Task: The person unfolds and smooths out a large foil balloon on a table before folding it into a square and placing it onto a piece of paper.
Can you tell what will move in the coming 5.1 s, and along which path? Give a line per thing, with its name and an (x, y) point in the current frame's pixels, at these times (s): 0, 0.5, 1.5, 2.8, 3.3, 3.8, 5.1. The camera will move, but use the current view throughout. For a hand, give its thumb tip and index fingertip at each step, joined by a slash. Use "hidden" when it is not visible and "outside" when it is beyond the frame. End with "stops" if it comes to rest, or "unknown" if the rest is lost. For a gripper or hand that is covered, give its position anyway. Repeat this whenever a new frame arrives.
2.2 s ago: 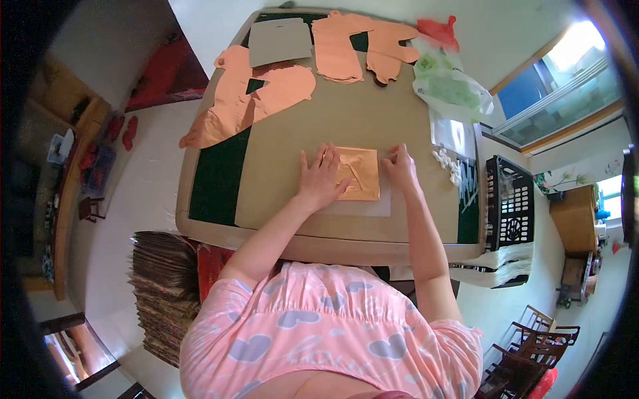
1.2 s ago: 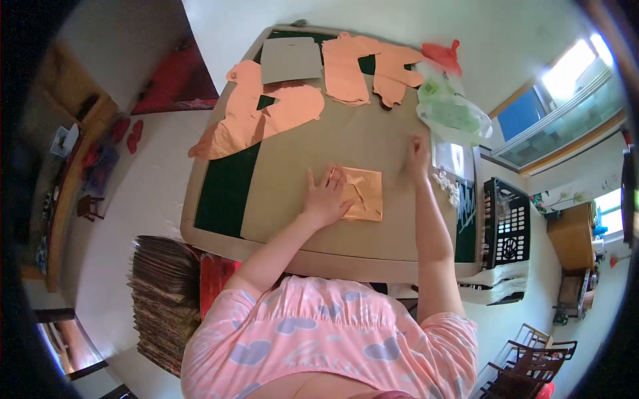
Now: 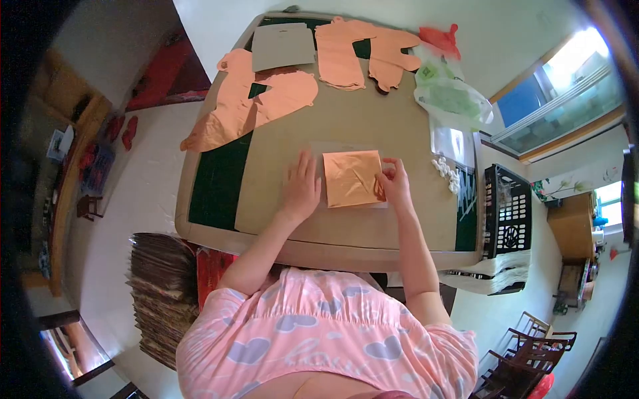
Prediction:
left hand: (322, 182)/(314, 158) (318, 191)/(316, 170) (316, 156)/(316, 147) (330, 151)/(327, 151) (326, 156)/(322, 147) (341, 184)/(332, 154) (352, 188)/(345, 155)
right hand: (376, 174)/(383, 163) (352, 179)/(356, 159) stops

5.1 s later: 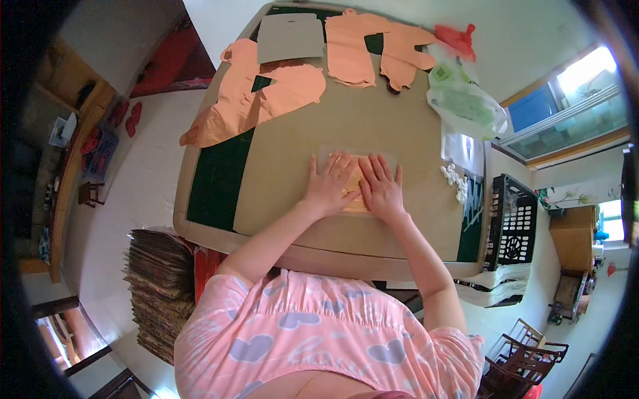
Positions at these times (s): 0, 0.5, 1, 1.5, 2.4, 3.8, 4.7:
left hand: (356, 193)/(350, 158) (340, 191)/(335, 157) (359, 211)/(360, 175) (357, 198)/(360, 173) stops
right hand: (364, 181)/(365, 160) (364, 181)/(364, 160) (389, 217)/(384, 201) (385, 229)/(369, 213) (374, 216)/(361, 198) (378, 189)/(378, 183) (371, 206)/(364, 189)

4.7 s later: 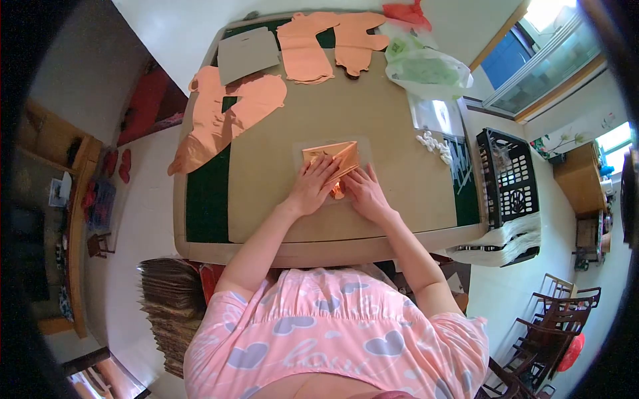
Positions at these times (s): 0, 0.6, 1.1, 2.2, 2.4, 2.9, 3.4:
right hand: (353, 189)/(341, 174) (358, 196)/(341, 178) (366, 195)/(358, 182) (342, 165)/(344, 145) (341, 168)/(343, 147) (342, 170)/(348, 146) (426, 114)/(428, 112)

